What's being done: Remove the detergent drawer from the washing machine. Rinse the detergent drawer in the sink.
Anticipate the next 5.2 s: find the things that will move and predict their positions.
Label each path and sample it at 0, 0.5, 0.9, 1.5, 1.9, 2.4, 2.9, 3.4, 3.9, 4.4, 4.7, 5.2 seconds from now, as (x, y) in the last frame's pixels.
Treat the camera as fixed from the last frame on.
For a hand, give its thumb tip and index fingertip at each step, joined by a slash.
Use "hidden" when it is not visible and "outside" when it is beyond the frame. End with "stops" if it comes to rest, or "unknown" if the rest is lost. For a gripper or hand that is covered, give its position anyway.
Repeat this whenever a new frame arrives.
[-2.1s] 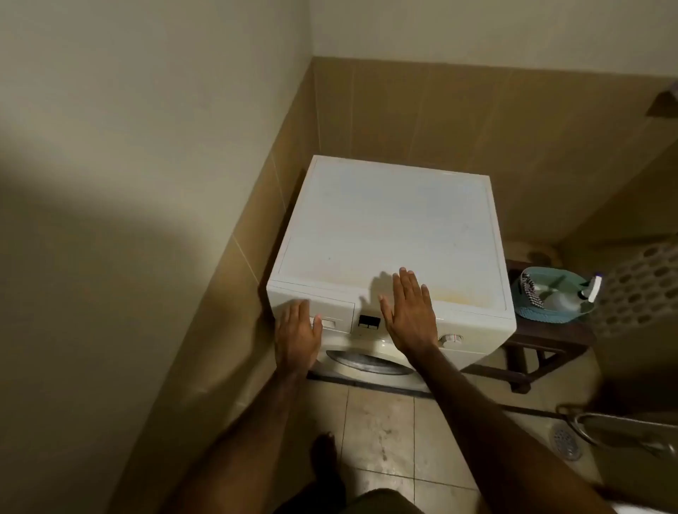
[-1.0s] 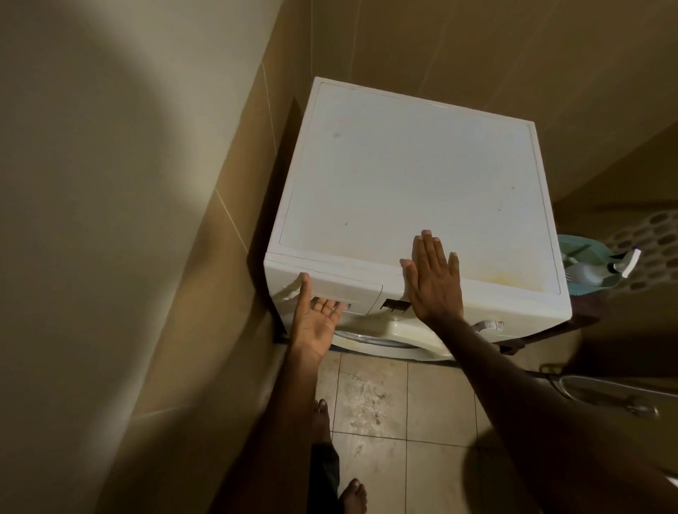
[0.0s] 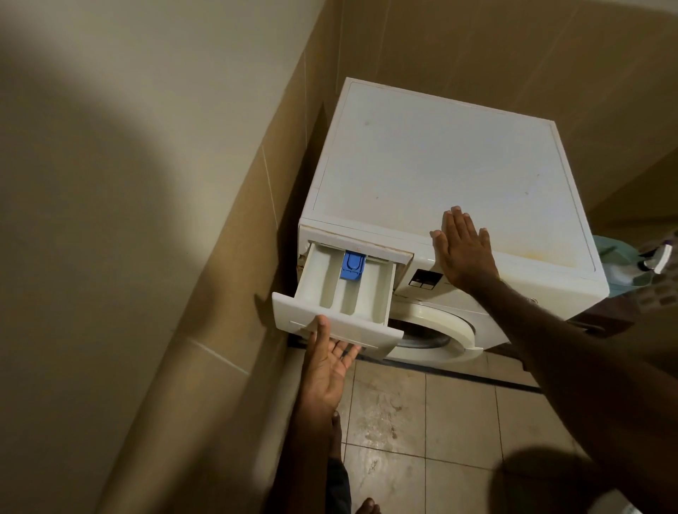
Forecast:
white detergent drawer with blue insert: (342, 297) (342, 297) (342, 296) (342, 297) (340, 307) (402, 333) (667, 418) outside outside hidden hidden hidden
left hand: (331, 318)/(326, 317) (333, 324)/(328, 320) (314, 320)/(330, 322) (328, 303)/(336, 311) (332, 332)/(329, 335) (402, 384)/(397, 375) outside/(652, 450) outside unknown
right hand: (438, 235)/(450, 214) (430, 247)/(431, 226) (362, 281)/(362, 254) (345, 284)/(353, 256) (341, 304)/(350, 272) (495, 363)/(501, 332) outside outside unknown

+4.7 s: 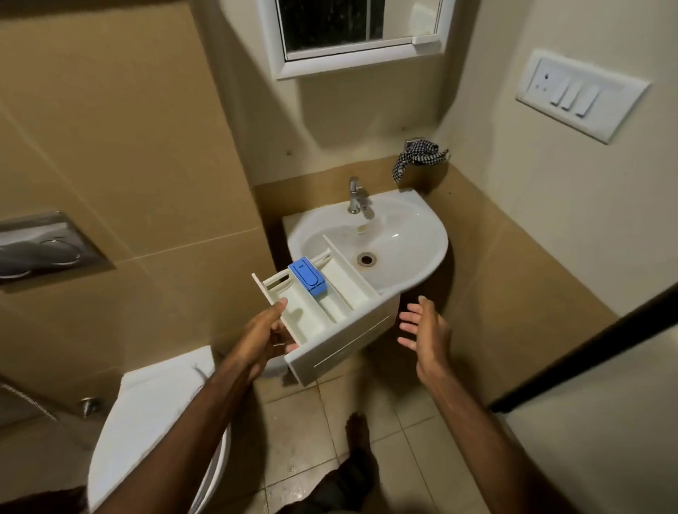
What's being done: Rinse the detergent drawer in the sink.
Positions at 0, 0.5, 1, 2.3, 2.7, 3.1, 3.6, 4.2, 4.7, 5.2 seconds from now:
white detergent drawer with blue insert: (327, 306) (350, 245) (361, 231) (360, 225) (361, 227) (359, 231) (354, 238) stops
left hand: (288, 302)/(295, 312) (339, 251)/(335, 259) (342, 232)/(347, 237) (363, 185)/(362, 184) (351, 191)/(351, 191) (357, 225)/(367, 220) (360, 231)/(364, 230) (373, 227)/(370, 231) (366, 233)/(366, 235) (366, 233)/(367, 230)
right hand: (421, 300)/(406, 307) (376, 241)/(379, 249) (384, 223)/(383, 237) (382, 216)/(383, 229) (383, 224)/(382, 230) (381, 235)/(377, 231) (380, 244)/(376, 237) (380, 244)/(379, 239) (378, 245)/(379, 240) (381, 248)/(382, 245)

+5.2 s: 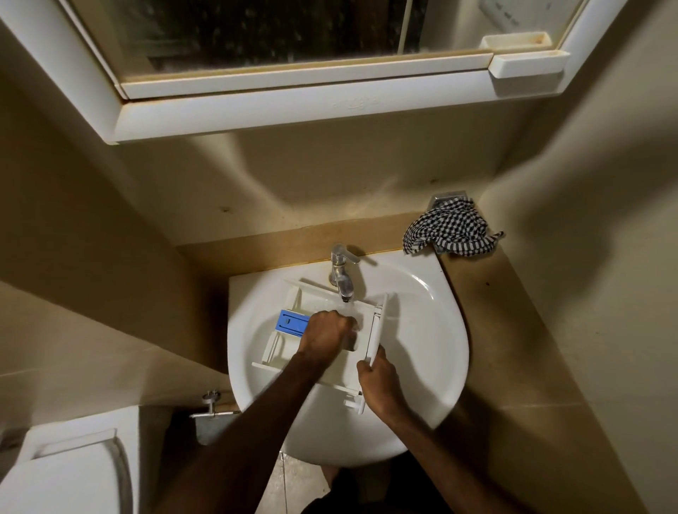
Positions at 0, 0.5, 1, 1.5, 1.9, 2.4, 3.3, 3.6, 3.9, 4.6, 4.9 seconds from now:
white detergent drawer with blue insert: (323, 340) (323, 340) (322, 339) (323, 340) (323, 342) (323, 343) (327, 346) (339, 349) (341, 348) (352, 345) (361, 343)
left hand: (347, 329)/(349, 319) (343, 325)/(345, 322) (345, 342)/(357, 316) (335, 315)/(328, 294) (345, 307)/(331, 284) (358, 310)/(329, 296) (328, 305)/(331, 296) (351, 306)/(337, 305) (352, 315)/(340, 303) (362, 307)/(331, 302) (336, 313)/(339, 302)
right hand: (362, 365)/(367, 350) (362, 364)/(366, 348) (358, 363)/(364, 343) (358, 364)/(364, 345) (357, 364)/(363, 345) (356, 363)/(363, 344) (375, 354)/(370, 355) (383, 342)/(389, 357) (385, 339)/(390, 353) (397, 333)/(398, 345) (407, 332)/(407, 341)

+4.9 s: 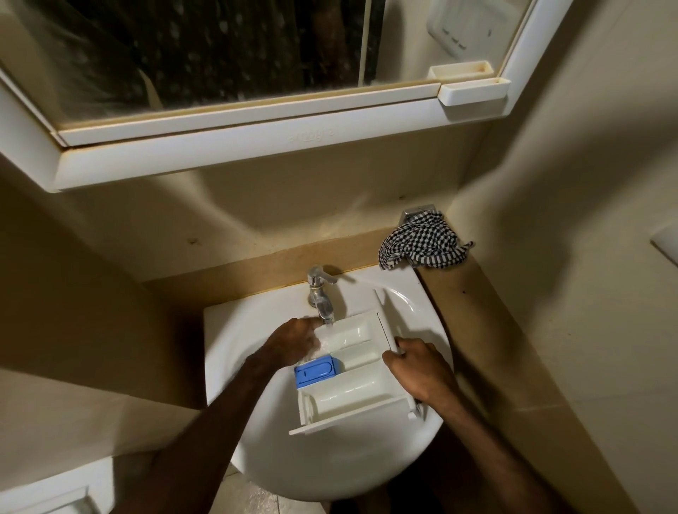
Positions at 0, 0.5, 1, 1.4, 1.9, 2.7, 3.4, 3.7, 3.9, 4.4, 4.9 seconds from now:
white detergent drawer with blue insert: (345, 367) (353, 355) (361, 346) (374, 352) (375, 352) (376, 351) (344, 348) (337, 351) stops
left hand: (317, 337)/(320, 325) (320, 325)/(311, 316) (313, 336)/(317, 338) (332, 327)/(326, 351) (321, 324)/(310, 333) (313, 330)/(316, 321) (316, 341)/(313, 330) (327, 341)/(322, 337) (350, 345)/(358, 329) (332, 343)/(330, 341) (324, 341)/(321, 344)
right hand: (390, 352)/(391, 361) (392, 343)/(392, 344) (402, 338)/(401, 332) (409, 337)/(412, 343) (414, 339)/(425, 357) (417, 340)/(422, 350) (384, 354)/(394, 327) (380, 358)/(393, 328) stops

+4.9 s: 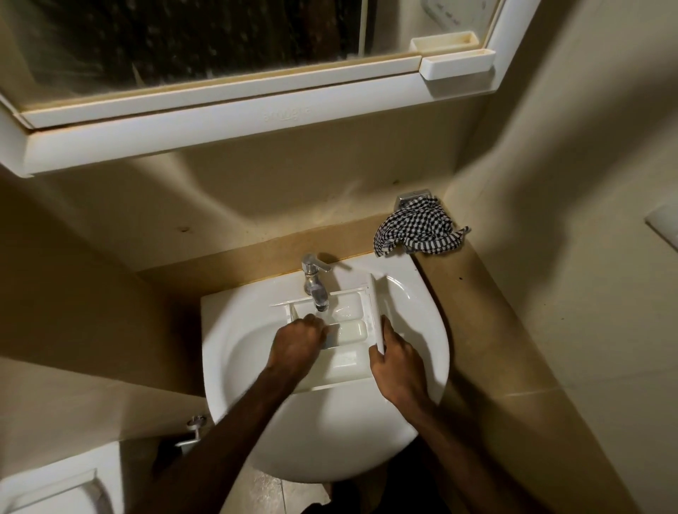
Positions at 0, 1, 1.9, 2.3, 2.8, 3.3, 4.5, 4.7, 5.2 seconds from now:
white detergent drawer with blue insert: (334, 338) (333, 337) (332, 339) (327, 340) (340, 353) (340, 354) (324, 360) stops
left hand: (320, 327)/(317, 330) (323, 325)/(321, 311) (299, 342)/(309, 326) (329, 373)/(340, 340) (306, 350)/(294, 324) (293, 345)/(307, 344) (282, 340)/(300, 335) stops
right hand: (372, 345)/(386, 315) (371, 344)/(385, 314) (373, 344)/(385, 315) (363, 345)/(372, 328) (372, 366)/(373, 373) (363, 389)/(383, 382) (332, 372)/(327, 339) (330, 363)/(327, 327) (330, 367)/(320, 333)

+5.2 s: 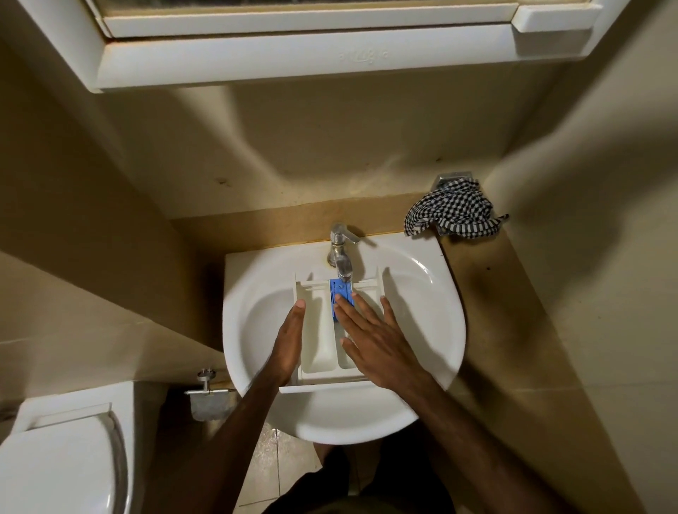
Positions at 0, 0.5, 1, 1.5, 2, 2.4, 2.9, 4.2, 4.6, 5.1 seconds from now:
right hand: (347, 336)/(341, 304) (327, 341)/(335, 303) (326, 348)/(337, 308) (328, 346)/(339, 329) (315, 348)/(331, 328) (311, 332)/(335, 316) (309, 343)/(335, 325) (368, 361)/(343, 360) (312, 359)/(335, 361) (318, 359)/(342, 322)

